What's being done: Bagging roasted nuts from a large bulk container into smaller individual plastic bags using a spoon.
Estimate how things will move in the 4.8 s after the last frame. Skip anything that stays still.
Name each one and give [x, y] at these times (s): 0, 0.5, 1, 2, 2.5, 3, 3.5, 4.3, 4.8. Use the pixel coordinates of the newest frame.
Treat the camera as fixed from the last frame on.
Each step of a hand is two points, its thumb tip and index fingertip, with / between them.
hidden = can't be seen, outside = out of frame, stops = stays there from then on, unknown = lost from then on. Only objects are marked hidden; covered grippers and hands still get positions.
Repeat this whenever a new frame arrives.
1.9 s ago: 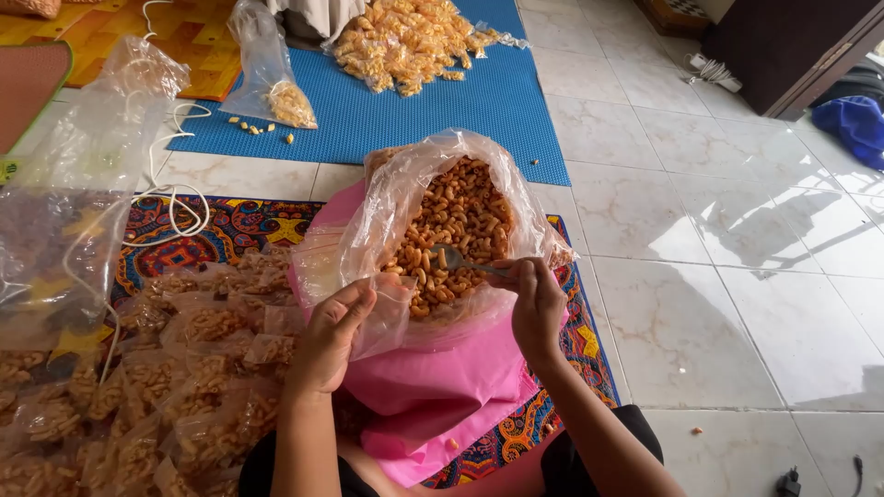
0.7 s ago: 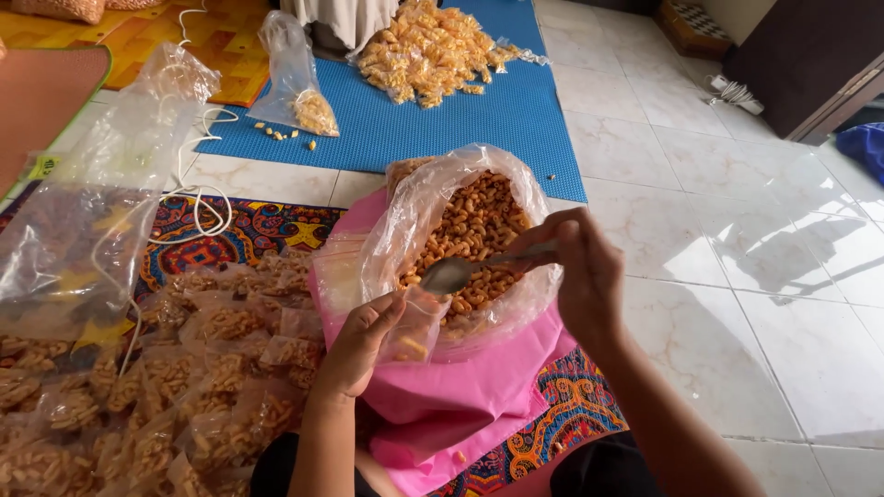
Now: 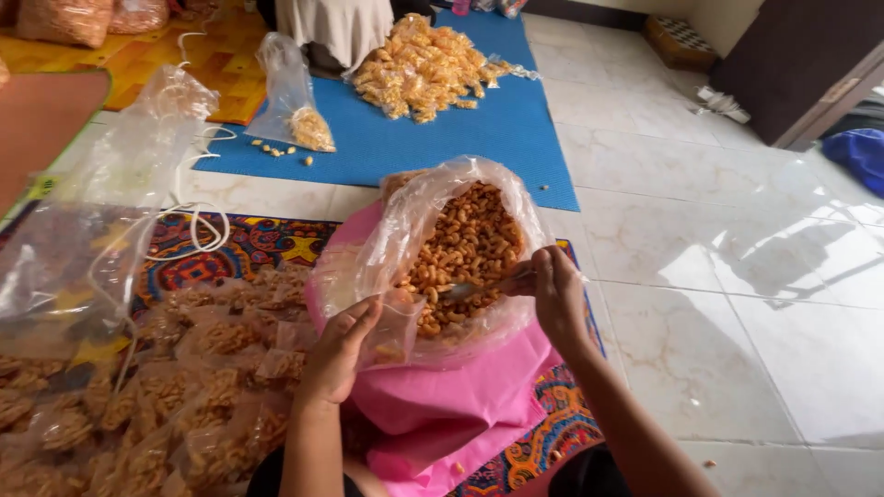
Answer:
metal spoon: [486, 287] [470, 270] [484, 261] [422, 300] [489, 259] [489, 274] [473, 273] [464, 268] [442, 296]
small clear plastic bag: [391, 330] [388, 322] [396, 332] [398, 336] [374, 329] [388, 323] [392, 321] [405, 334] [410, 338]
left hand: [367, 311]/[384, 310] [371, 298]/[390, 296] [383, 299]/[407, 315] [386, 298]/[408, 301] [357, 304]/[382, 293] [370, 297]/[392, 288] [378, 296]/[399, 295] [391, 301]/[410, 319] [398, 317]/[417, 301]
right hand: [548, 250]/[528, 265] [530, 260]/[512, 267] [562, 227]/[542, 237] [460, 263]/[442, 273] [557, 223]/[534, 240] [551, 259]/[529, 270] [537, 258]/[516, 264] [518, 214]/[494, 223] [454, 248]/[440, 260]

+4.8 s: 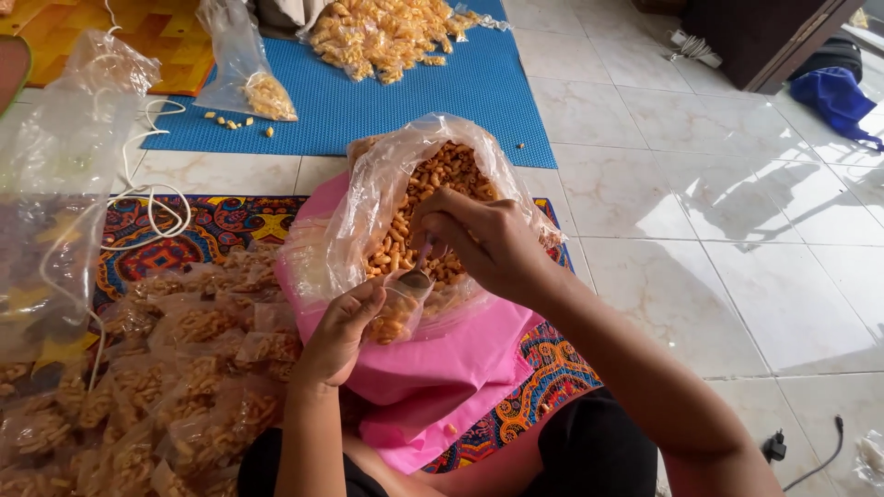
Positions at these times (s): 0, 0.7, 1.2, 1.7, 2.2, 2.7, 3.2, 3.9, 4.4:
metal spoon: [421, 268] [427, 258] [481, 214] [451, 241] [458, 245] [404, 296] [457, 272] [452, 249] [447, 256]
small clear plastic bag: [395, 312] [384, 314] [381, 307] [377, 303] [387, 311] [385, 320] [354, 305] [364, 304] [354, 308]
left hand: [381, 292]/[400, 275] [365, 294]/[391, 280] [364, 291]/[392, 279] [366, 265]/[390, 281] [369, 280]/[370, 315] [375, 272]/[378, 306] [332, 274]/[362, 266] [340, 279]/[360, 257] [335, 276]/[357, 257]
right hand: [431, 217]/[417, 231] [465, 207]/[447, 220] [516, 198]/[508, 205] [508, 228]/[491, 238] [541, 207]/[519, 216] [445, 261]/[429, 270] [520, 221]/[500, 236] [513, 229]/[493, 233] [509, 238]/[490, 244]

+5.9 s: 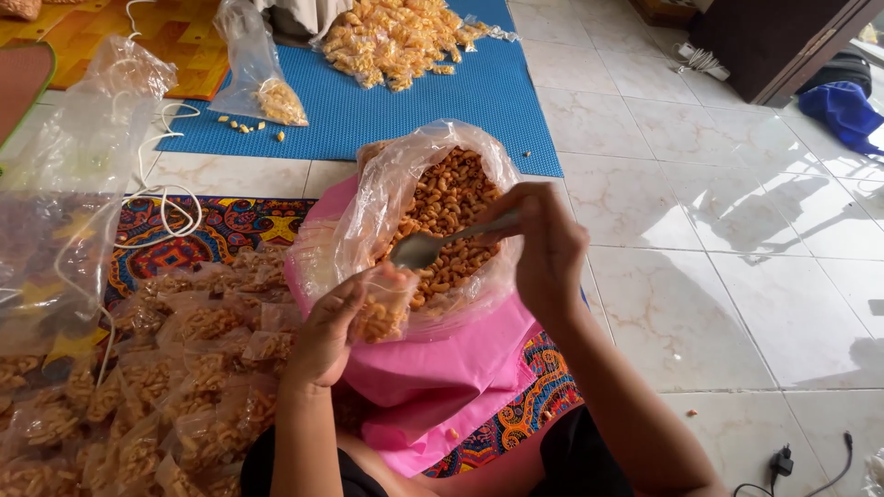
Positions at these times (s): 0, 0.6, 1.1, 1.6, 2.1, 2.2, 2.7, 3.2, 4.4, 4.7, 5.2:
metal spoon: [449, 239] [465, 269] [475, 243] [421, 261] [430, 271] [470, 245] [466, 250] [454, 245] [453, 267] [434, 259] [439, 275]
small clear plastic bag: [384, 306] [365, 310] [386, 312] [391, 312] [393, 318] [395, 313] [369, 306] [369, 306] [386, 314] [396, 317] [397, 319]
left hand: [359, 288]/[385, 264] [345, 280]/[370, 263] [376, 274]/[407, 270] [363, 288]/[400, 281] [386, 293]/[399, 279] [386, 296]/[401, 286] [345, 276]/[375, 263] [347, 275]/[373, 262] [368, 283]/[395, 278] [378, 278]/[396, 299] [387, 297]/[399, 301]
right hand: [533, 196]/[497, 205] [530, 242]/[506, 249] [558, 209]/[533, 214] [480, 256]/[453, 261] [511, 248]/[478, 257] [595, 232]/[548, 234] [516, 239]/[497, 245] [522, 239]/[503, 241] [520, 250]/[495, 251] [517, 254]/[489, 257] [509, 249]/[482, 256]

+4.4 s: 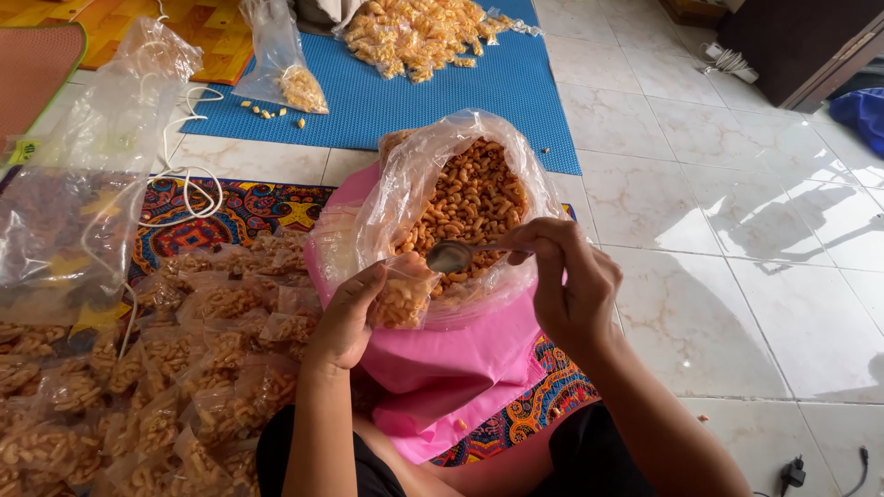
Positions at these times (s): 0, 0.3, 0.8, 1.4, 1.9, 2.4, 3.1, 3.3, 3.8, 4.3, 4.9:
metal spoon: [472, 250] [454, 241] [458, 257] [506, 343] [505, 329] [506, 393] [493, 406] [499, 414] [506, 425] [517, 406] hidden
small clear plastic bag: [403, 295] [414, 298] [415, 301] [431, 316] [437, 328] [447, 382] [268, 395] stops
small clear plastic bag: hidden hidden hidden hidden hidden hidden hidden hidden [330, 243] [406, 347] [432, 317]
left hand: [383, 266]/[410, 263] [394, 261]/[410, 283] [402, 281]/[413, 286] [428, 284]/[448, 281] [454, 323]/[451, 311] [420, 368]/[417, 361] [234, 339]/[191, 334] [306, 262]/[284, 247] [333, 247]/[321, 249] [375, 346]/[377, 346] [455, 334]/[454, 321]
right hand: [542, 235]/[515, 236] [539, 238]/[510, 241] [531, 233]/[503, 240] [460, 302]/[461, 294] [459, 320]/[462, 315] [466, 370]/[458, 369] [456, 381]/[445, 382] [466, 382]/[452, 382] [467, 388]/[456, 393] [467, 359]/[461, 326] [464, 322]/[463, 310]

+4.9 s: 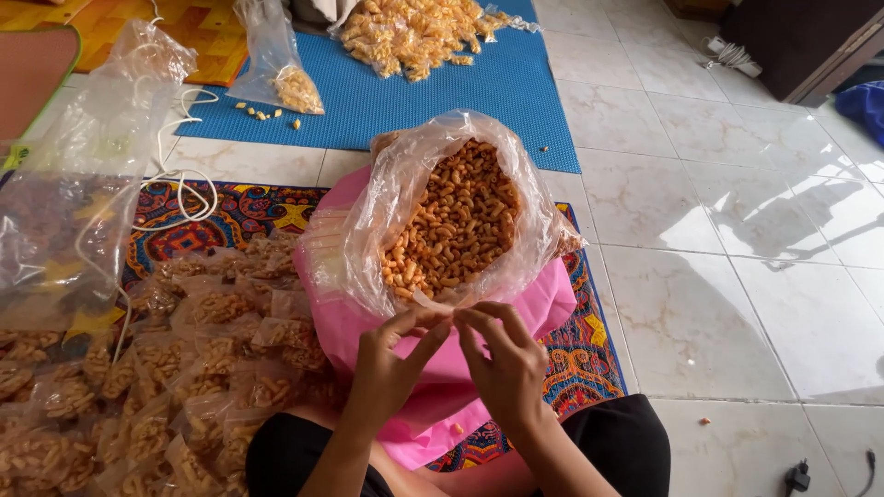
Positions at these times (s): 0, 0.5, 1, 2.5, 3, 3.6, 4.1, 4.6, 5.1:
metal spoon: hidden hidden [515, 375] [550, 351] [482, 211] [463, 237] [449, 248] [509, 196] [489, 227]
small clear plastic bag: [430, 318] [413, 310] [416, 308] [433, 363] [396, 320] [392, 308] [379, 303] [422, 261] [393, 275]
left hand: [452, 335]/[452, 321] [423, 322]/[425, 327] [427, 321]/[423, 319] [433, 358]/[452, 346] [387, 297]/[406, 293] [376, 287]/[396, 268] [354, 277]/[377, 258] [412, 225]/[421, 243] [368, 236]/[397, 235]
right hand: [461, 322]/[460, 311] [428, 333]/[436, 315] [429, 328]/[431, 309] [447, 365]/[439, 359] [519, 175]/[498, 185] [506, 230]/[490, 234] [512, 236]/[493, 237] [581, 164]/[555, 170] [553, 194]/[531, 197]

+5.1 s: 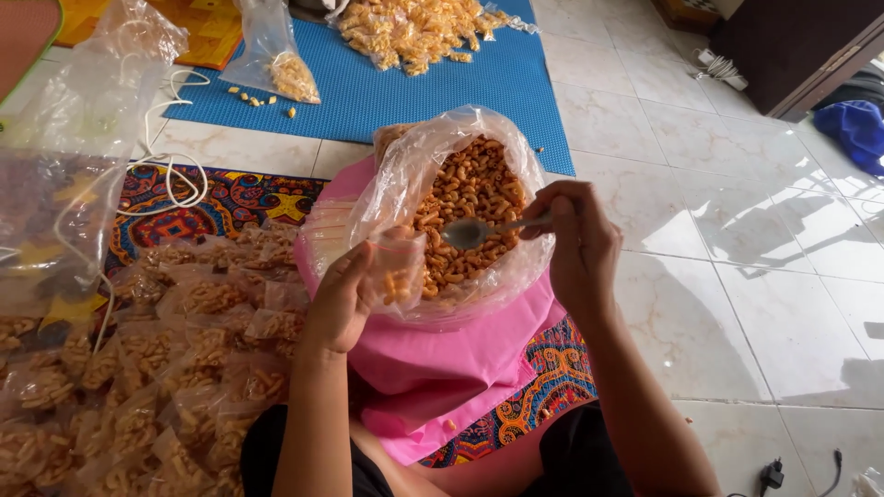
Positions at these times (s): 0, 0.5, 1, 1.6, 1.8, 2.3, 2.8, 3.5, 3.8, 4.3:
metal spoon: [497, 228] [466, 278] [488, 255] [475, 249] [477, 234] [465, 265] [490, 248] [470, 248] [463, 247] [447, 268]
small clear plastic bag: [395, 272] [365, 275] [389, 281] [413, 288] [403, 286] [363, 280] [391, 284] [415, 294] stops
left hand: [371, 232]/[400, 232] [342, 246]/[360, 226] [369, 253]/[386, 241] [401, 267]/[419, 265] [388, 259]/[406, 251] [337, 249]/[362, 247] [377, 254]/[399, 256] [400, 266]/[420, 270] [392, 266]/[410, 282] [399, 266]/[424, 277]
right hand: [562, 197]/[540, 199] [528, 263]/[505, 270] [573, 249]/[549, 248] [522, 227]/[493, 226] [559, 208]/[523, 204] [518, 261]/[501, 266] [569, 238]/[542, 242] [519, 214]/[496, 218] [516, 205]/[488, 208] [486, 235]/[461, 240]

